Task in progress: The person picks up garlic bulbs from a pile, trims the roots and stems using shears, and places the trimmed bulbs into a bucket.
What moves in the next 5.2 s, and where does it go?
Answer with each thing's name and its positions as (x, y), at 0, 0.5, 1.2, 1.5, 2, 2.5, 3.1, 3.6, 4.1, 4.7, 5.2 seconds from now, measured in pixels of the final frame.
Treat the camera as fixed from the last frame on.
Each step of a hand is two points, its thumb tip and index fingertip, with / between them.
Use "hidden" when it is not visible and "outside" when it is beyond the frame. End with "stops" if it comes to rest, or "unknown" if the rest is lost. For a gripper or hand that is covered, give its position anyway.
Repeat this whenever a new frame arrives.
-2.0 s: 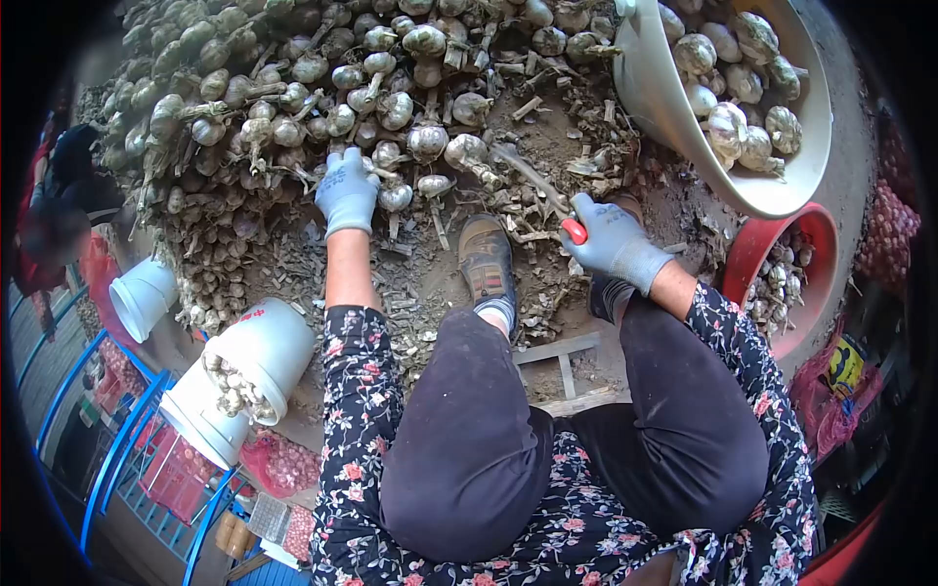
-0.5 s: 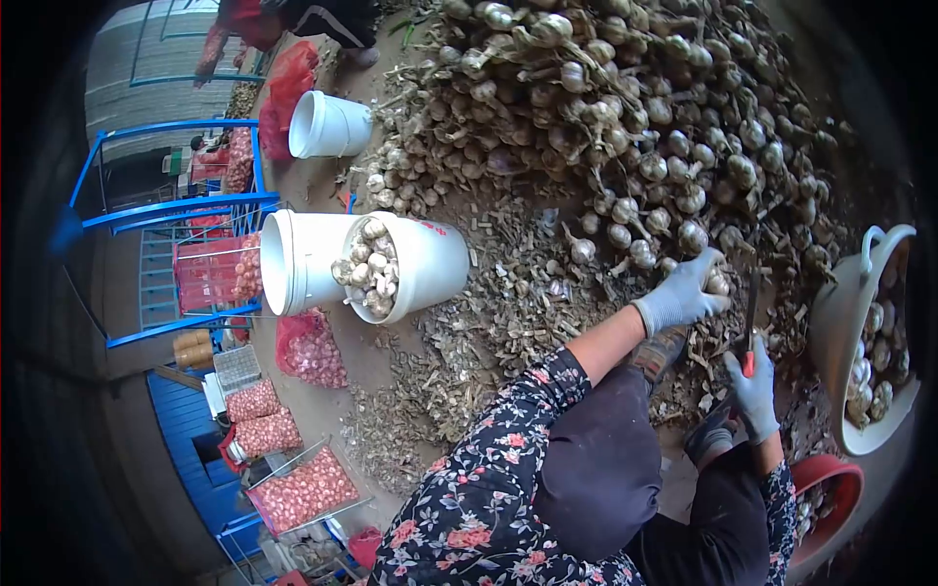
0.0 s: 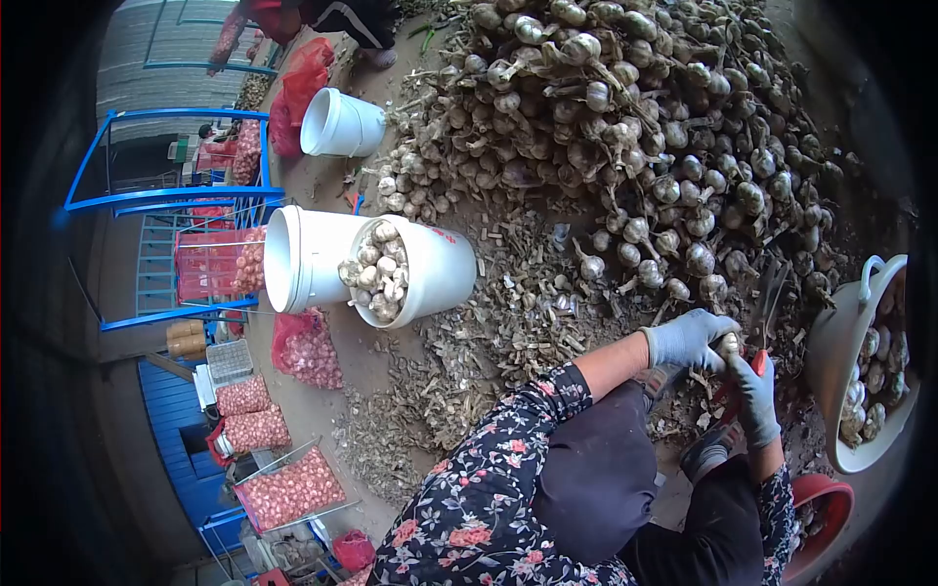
red-handled metal shears: (762, 337) (767, 344) (753, 361) (747, 371) (742, 392) (723, 384) (726, 357) (736, 379) (737, 371) (729, 384) (758, 402)
garlic bulb: (727, 346) (744, 334) (740, 315) (737, 324) (872, 403) hidden hidden hidden hidden hidden hidden
large garlic bulb: (651, 274) (651, 274) (651, 274) (651, 274) (651, 274) (661, 271) (707, 302) (708, 309) (698, 318) (700, 304) (874, 404)
left hand: (720, 375)/(734, 333) (710, 334)/(731, 277) (739, 340)/(746, 306) (736, 351)/(744, 326) (806, 350)/(815, 296) (666, 296)/(654, 266) (705, 326)/(715, 289) (714, 342)/(725, 303) (704, 350)/(717, 306) (715, 308)/(724, 285) (829, 364)/(840, 298)
right hand: (731, 349)/(727, 353) (741, 349)/(761, 320) (746, 388)/(769, 366) (743, 401)/(762, 378) (733, 409)/(745, 403) (722, 407)/(734, 395) (721, 384)/(740, 362) (729, 402)/(742, 397) (737, 397)/(756, 374) (713, 409)/(723, 385) (740, 406)/(737, 422)

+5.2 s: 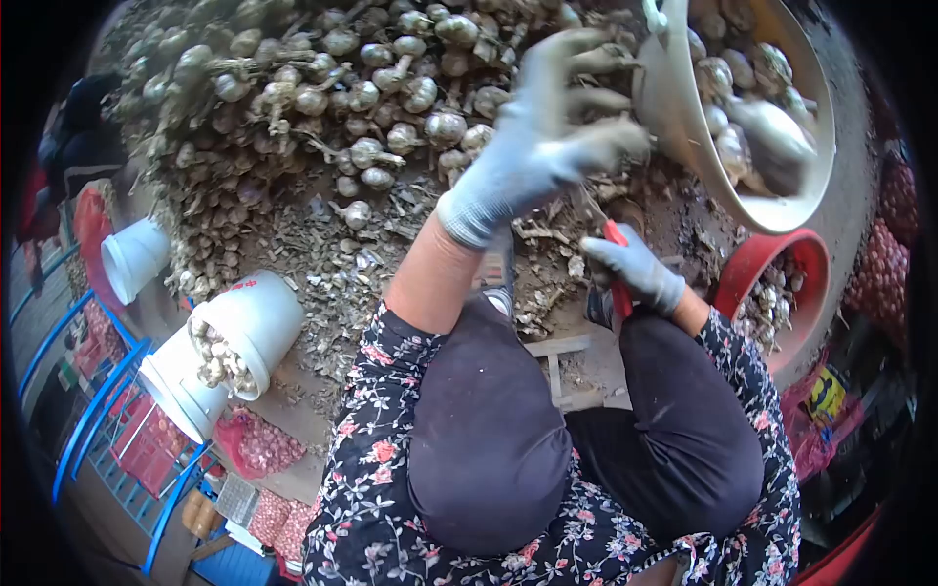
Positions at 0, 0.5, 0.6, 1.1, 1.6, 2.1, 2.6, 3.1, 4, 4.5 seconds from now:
red-handled metal shears: (604, 223) (553, 222) (551, 225) (533, 201) (539, 195) (534, 199) (548, 205) (560, 199) (546, 208) (572, 213)
large garlic bulb: (774, 139) (764, 185) stops
garlic bulb: (366, 152) (374, 155) (376, 156) (422, 167) (432, 165) (450, 165) (453, 168) (475, 169) (472, 161) (478, 166)
left hand: (631, 133)/(594, 40) (381, 147)/(351, 150) (389, 158)/(373, 154) (423, 196)/(424, 142) (462, 192)/(438, 141) (479, 186)/(463, 152) (479, 194)/(460, 149) (501, 200)/(478, 150) (490, 180)/(458, 139) (503, 180)/(469, 146)
right hand: (582, 242)/(594, 258) (549, 256)/(567, 252) (549, 256)/(566, 245) (553, 232)/(562, 201) (560, 228)/(565, 189) (551, 233)/(560, 204) (561, 237)/(570, 208) (567, 231)/(583, 210) (559, 244)/(576, 213) (581, 244)/(593, 225)

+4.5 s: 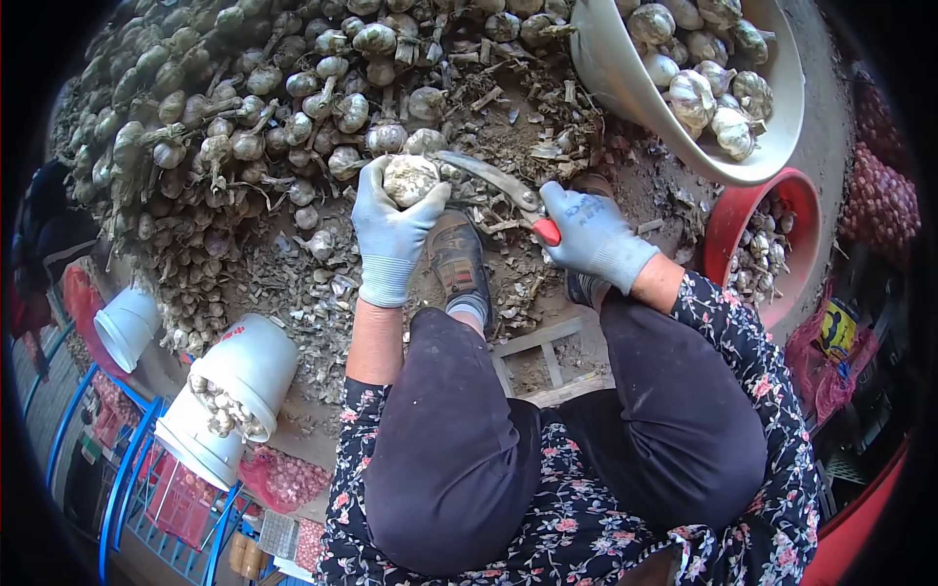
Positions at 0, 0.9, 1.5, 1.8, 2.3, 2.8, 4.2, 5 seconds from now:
red-handled metal shears: (528, 202) (530, 188) (538, 200) (512, 207) (488, 197) (501, 218) (636, 488) (468, 228)
garlic bulb: (410, 180) (439, 159) hidden hidden hidden hidden hidden hidden
garlic bulb: hidden (364, 207) (347, 220) (341, 225) (292, 219) (103, 472) (274, 490) (367, 232)
left hand: (442, 186)/(401, 159) (470, 169)/(441, 134) (369, 206)/(363, 195) (366, 224)/(337, 211) (350, 204)/(306, 192) (113, 459)/(108, 429) (326, 390)/(249, 331) (410, 248)/(396, 202)
right hand: (544, 232)/(553, 209) (519, 223)/(534, 235) (533, 233)/(547, 242) (519, 246)/(530, 245) (499, 223)/(501, 204) (511, 245)/(509, 221) (612, 487)/(650, 464) (494, 258)/(494, 224)

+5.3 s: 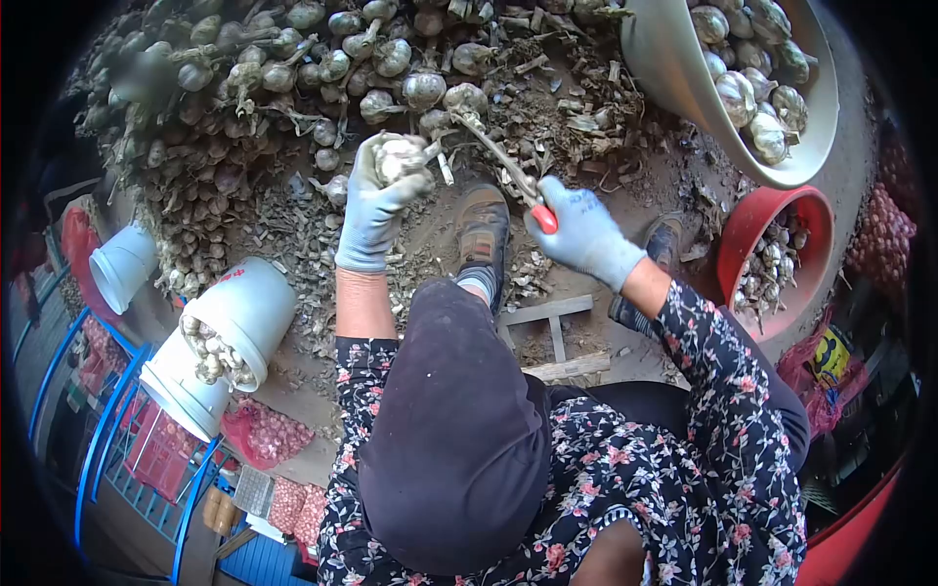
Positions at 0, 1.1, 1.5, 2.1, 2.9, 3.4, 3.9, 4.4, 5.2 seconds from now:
red-handled metal shears: (529, 192) (475, 220) (423, 219) (483, 218) (470, 205) (446, 190) (452, 203) (562, 207) (516, 192)
garlic bulb: (337, 190) (343, 183) (366, 206) (380, 190) (322, 193) (346, 178) (357, 179) outside hidden
left hand: (426, 180)/(408, 137) (351, 176)/(335, 204) (381, 216)/(352, 201) (381, 210)/(372, 222) (346, 213)/(325, 170) (375, 197)/(344, 158) (382, 181)/(348, 155) outside (391, 100)/(366, 110)
right hand: (530, 220)/(543, 202) (471, 246)/(490, 236) (435, 243)/(449, 219) (483, 243)/(500, 235) (482, 236)/(486, 210) (470, 224)/(470, 179) (466, 248)/(476, 209) (553, 231)/(569, 227) (512, 219)/(530, 213)

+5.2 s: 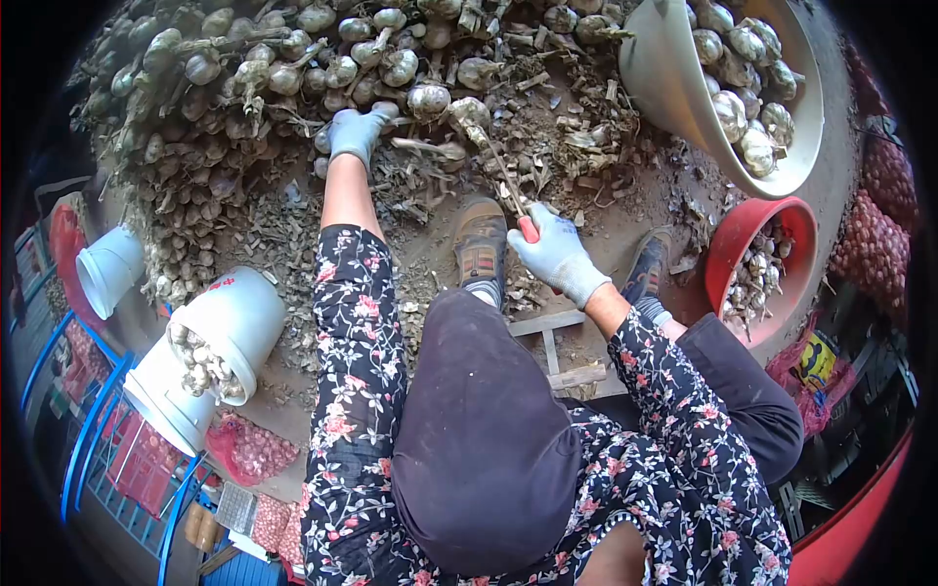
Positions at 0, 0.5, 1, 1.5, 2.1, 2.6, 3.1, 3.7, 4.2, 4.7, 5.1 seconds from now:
red-handled metal shears: (517, 205) (458, 211) (488, 215) (479, 211) (504, 218) (500, 227) (537, 227) (524, 229) (420, 212) (435, 238) (428, 233)
garlic bulb: (383, 114) (389, 157) (389, 178) (395, 184) (419, 211) (413, 225) (492, 159) hidden hidden hidden hidden
small garlic bulb: (322, 167) (322, 167) (322, 167) (322, 167) (322, 167) (322, 167) (322, 167) (325, 166) (332, 208) (309, 213) (355, 208)
left hand: (392, 111)/(365, 120) (406, 160)/(388, 156) (390, 200)/(383, 150) (413, 205)/(378, 148) (441, 243)/(433, 171) (442, 254)/(435, 186) (530, 182)/(516, 131) (337, 171)/(317, 159) (362, 221)/(349, 199) (326, 222)/(313, 191) (373, 214)/(351, 189)
right hand: (513, 231)/(530, 226) (450, 249)/(463, 237) (483, 244)/(501, 225) (495, 245)/(506, 207) (522, 244)/(528, 202) (533, 256)/(524, 214) (521, 246)/(537, 236) (520, 249)/(532, 237) (448, 247)/(445, 208) (431, 272)/(446, 244) (425, 262)/(444, 245)

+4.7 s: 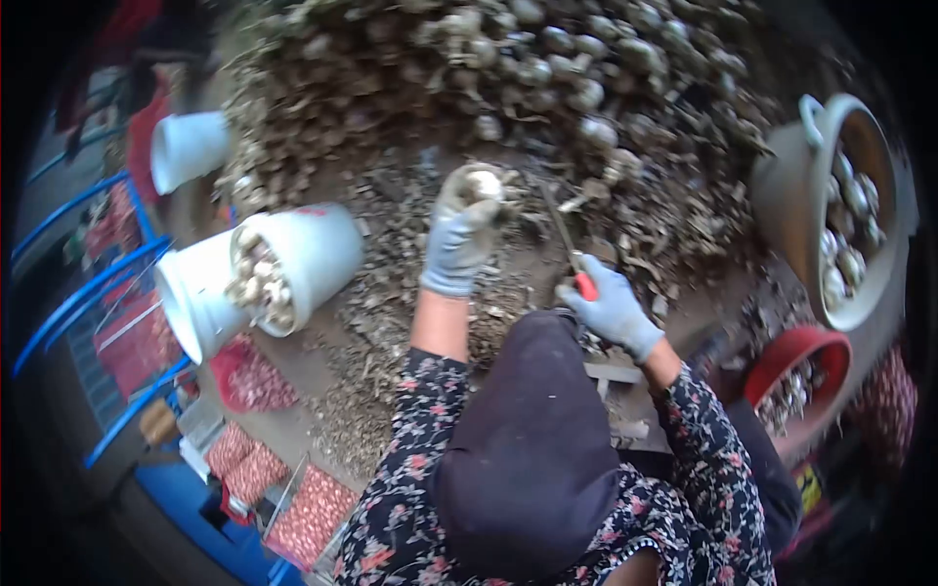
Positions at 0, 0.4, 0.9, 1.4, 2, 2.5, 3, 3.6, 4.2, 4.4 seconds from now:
red-handled metal shears: (573, 261) (566, 254) (586, 249) (601, 240) (604, 264) (626, 279) (630, 284) (672, 282) (662, 286) (652, 278)
small garlic bulb: (481, 186) (520, 201) hidden hidden hidden hidden hidden hidden hidden hidden
garlic bulb: (488, 127) (488, 127) (490, 128) (532, 191) (548, 218) (553, 237) (557, 222) (664, 202) hidden hidden
left hand: (495, 203)/(488, 168) (530, 216)/(516, 183) (495, 141)/(478, 117) (539, 221)/(531, 170) (558, 248)/(546, 196) (555, 265)/(555, 218) (555, 244)/(554, 200) (666, 238)/(660, 168) (597, 187)/(586, 179) (597, 197)/(586, 187)
right hand: (560, 289)/(577, 270) (556, 279)/(573, 270) (580, 274)/(593, 273) (602, 274)/(626, 236) (606, 299)/(626, 265) (626, 310)/(642, 292) (617, 310)/(628, 299) (651, 297)/(651, 315) (644, 303)/(650, 309) (636, 298)/(645, 300)

